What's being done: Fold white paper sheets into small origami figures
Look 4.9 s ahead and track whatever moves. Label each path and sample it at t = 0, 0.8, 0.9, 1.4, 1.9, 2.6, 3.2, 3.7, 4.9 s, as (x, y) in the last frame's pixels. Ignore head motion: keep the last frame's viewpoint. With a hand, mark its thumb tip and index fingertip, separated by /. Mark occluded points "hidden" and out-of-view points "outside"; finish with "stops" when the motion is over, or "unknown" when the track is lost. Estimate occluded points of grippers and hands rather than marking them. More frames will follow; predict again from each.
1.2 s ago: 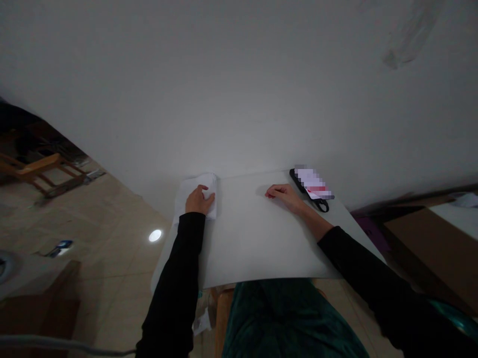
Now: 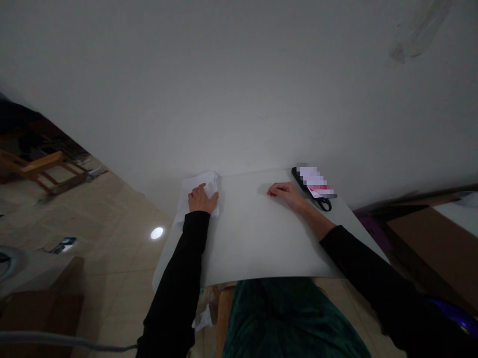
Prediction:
white paper sheet: (199, 193) (198, 193) (198, 193) (197, 193) (196, 194) (211, 154) (259, 197) (261, 215) (260, 205)
left hand: (215, 194)/(203, 185) (217, 197)/(206, 183) (217, 197)/(206, 183) (219, 199)/(206, 185) (212, 198)/(202, 194) (194, 164)/(193, 161) (246, 192)/(240, 188) (255, 206)/(247, 198) (254, 205)/(248, 199)
right hand: (269, 190)/(269, 194) (269, 190)/(269, 194) (270, 190)/(269, 194) (269, 190)/(269, 194) (270, 191)/(269, 194) (268, 187)/(263, 186) (273, 188)/(272, 187) (272, 205)/(271, 203) (286, 188)/(284, 176)

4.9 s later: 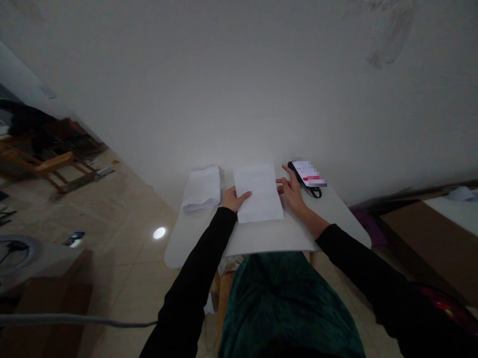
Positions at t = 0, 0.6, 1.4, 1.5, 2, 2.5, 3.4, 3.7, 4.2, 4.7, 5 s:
white paper sheet: (258, 192) (256, 193) (262, 174) (262, 174) (260, 183) (260, 193) (271, 197) (272, 197) (275, 198) (277, 198) (279, 199)
left hand: (253, 193)/(248, 189) (252, 192)/(247, 189) (245, 196)/(246, 182) (250, 198)/(249, 187) (251, 188)/(248, 187) (259, 181)/(255, 182) (264, 184)/(259, 176) (264, 182)/(261, 182) (264, 183)/(262, 184) stops
right hand: (281, 177)/(280, 168) (268, 201)/(265, 196) (275, 182)/(273, 186) (276, 183)/(273, 186) (274, 184)/(275, 192) (271, 187)/(271, 192) (275, 182)/(280, 187) (275, 182)/(281, 187) (276, 181)/(282, 187) (277, 179)/(284, 187) (277, 178)/(287, 187)

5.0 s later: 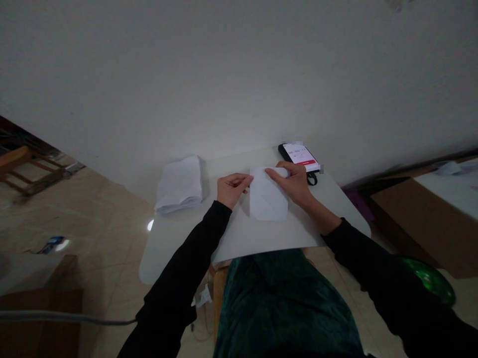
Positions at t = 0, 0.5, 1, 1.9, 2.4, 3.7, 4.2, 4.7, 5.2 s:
white paper sheet: (269, 194) (270, 196) (269, 197) (272, 200) (272, 198) (260, 189) (260, 189) (255, 186) (252, 183)
left hand: (254, 177)/(252, 178) (255, 179)/(254, 180) (255, 179)/(254, 179) (258, 181)/(257, 182) (264, 185)/(265, 188) (251, 176)/(248, 179) (255, 175)/(249, 176) stops
right hand: (266, 170)/(278, 180) (267, 169)/(280, 180) (265, 172)/(271, 177) (266, 173)/(271, 176) (268, 171)/(273, 175) (260, 179)/(261, 181) (269, 167)/(274, 179) (255, 185)/(257, 187) (258, 178)/(257, 189)

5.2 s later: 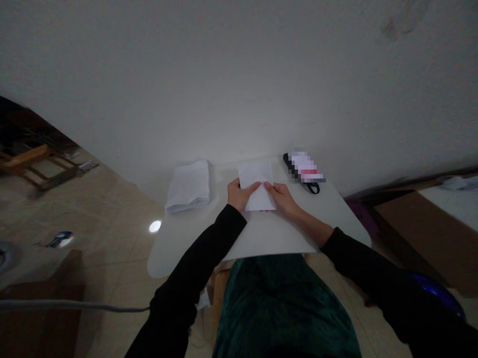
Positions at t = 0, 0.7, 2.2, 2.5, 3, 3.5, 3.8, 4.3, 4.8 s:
left hand: (261, 183)/(254, 182) (261, 183)/(258, 186) (252, 180)/(249, 183) (253, 181)/(250, 183) (257, 187)/(251, 184) (256, 190)/(251, 187) (248, 180)/(237, 164) (257, 189)/(253, 189) (252, 186)/(252, 190)
right hand: (263, 183)/(262, 193) (264, 182)/(268, 193) (260, 199)/(255, 191) (259, 200)/(254, 192) (260, 192)/(259, 192) (263, 185)/(261, 188) (261, 183)/(259, 186) (254, 184)/(253, 187) (259, 179)/(261, 187)

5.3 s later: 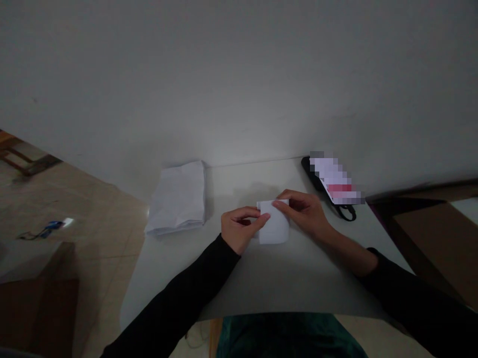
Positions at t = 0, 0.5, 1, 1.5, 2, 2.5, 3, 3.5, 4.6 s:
white paper sheet: (273, 222) (276, 224) (278, 222) (278, 225) (276, 221) (276, 222) (275, 233) (279, 237) (273, 218)
left hand: (270, 215)/(264, 216) (266, 212)/(260, 215) (266, 212)/(259, 208) (266, 211)/(261, 208) (262, 207)/(256, 206) (261, 205)/(254, 206) (267, 209)/(268, 212) (271, 214)/(274, 214) (267, 210)/(262, 211)
right hand: (274, 205)/(276, 210) (275, 210)/(277, 214) (276, 210)/(277, 213) (275, 209)/(279, 215) (273, 207)/(275, 192) (276, 201)/(274, 211) (268, 212)/(268, 222) (274, 207)/(277, 213) (275, 207)/(273, 210)

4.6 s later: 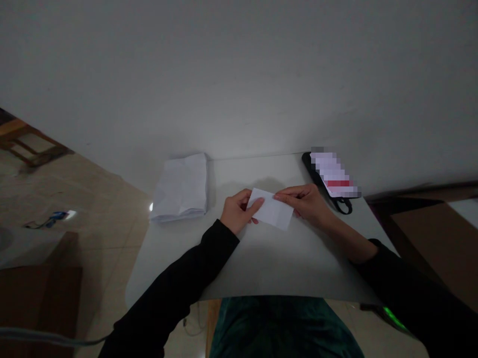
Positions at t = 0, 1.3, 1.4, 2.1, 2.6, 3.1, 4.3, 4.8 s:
white paper sheet: (271, 209) (264, 190) (264, 190) (262, 197) (259, 194) (260, 191) (259, 212) (257, 208)
left hand: (266, 201)/(261, 202) (262, 196)/(255, 194) (263, 196)/(258, 201) (261, 198)/(253, 187) (261, 196)/(250, 180) (259, 196)/(247, 182) (264, 247)/(260, 232) (261, 227)/(255, 231)
right hand: (274, 198)/(272, 202) (273, 192)/(272, 201) (272, 195)/(273, 202) (279, 192)/(282, 182) (267, 210)/(265, 200) (268, 205)/(277, 205) (276, 226)/(268, 225) (275, 221)/(278, 223)

